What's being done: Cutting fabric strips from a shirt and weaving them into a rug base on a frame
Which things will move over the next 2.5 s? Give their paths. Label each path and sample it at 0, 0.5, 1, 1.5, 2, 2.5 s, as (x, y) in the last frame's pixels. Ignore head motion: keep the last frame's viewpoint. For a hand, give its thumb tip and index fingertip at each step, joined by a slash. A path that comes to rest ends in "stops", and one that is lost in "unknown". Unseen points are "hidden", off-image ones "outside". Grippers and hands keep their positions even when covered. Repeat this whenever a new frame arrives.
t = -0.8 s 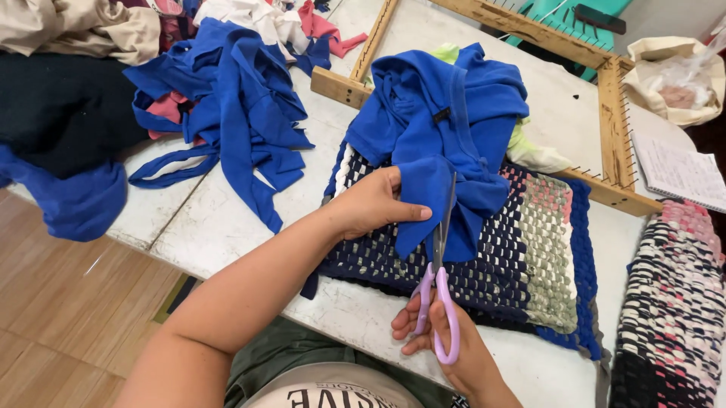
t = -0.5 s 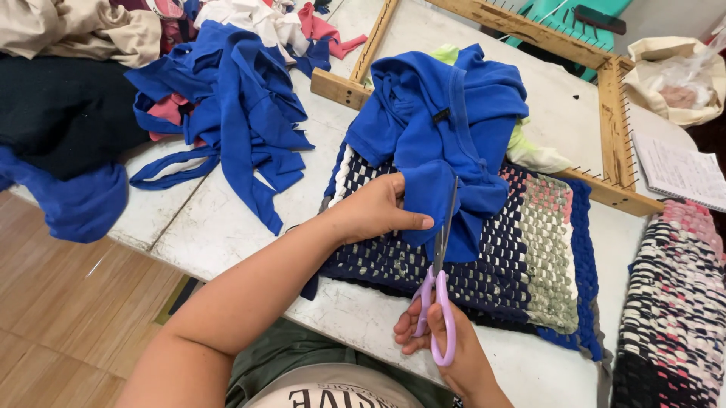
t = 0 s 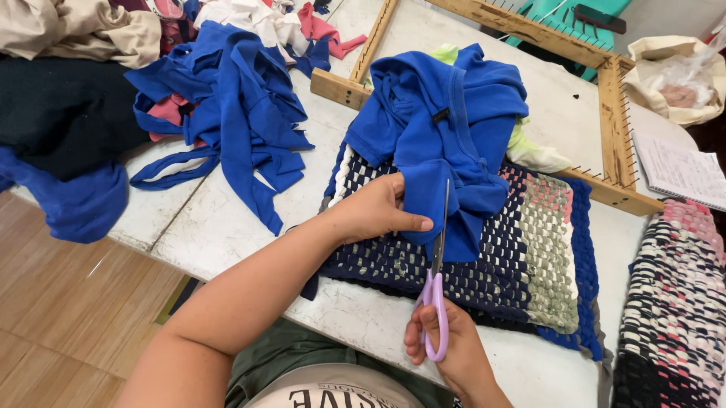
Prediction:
left hand: (424, 230)/(436, 197) (421, 255)/(437, 214) (419, 258)/(435, 209) (428, 232)/(447, 177) (432, 206)/(438, 195) (432, 221)/(441, 193)
right hand: (427, 305)/(414, 322) (445, 303)/(416, 313) (433, 306)/(417, 322) (442, 306)/(411, 316) stops

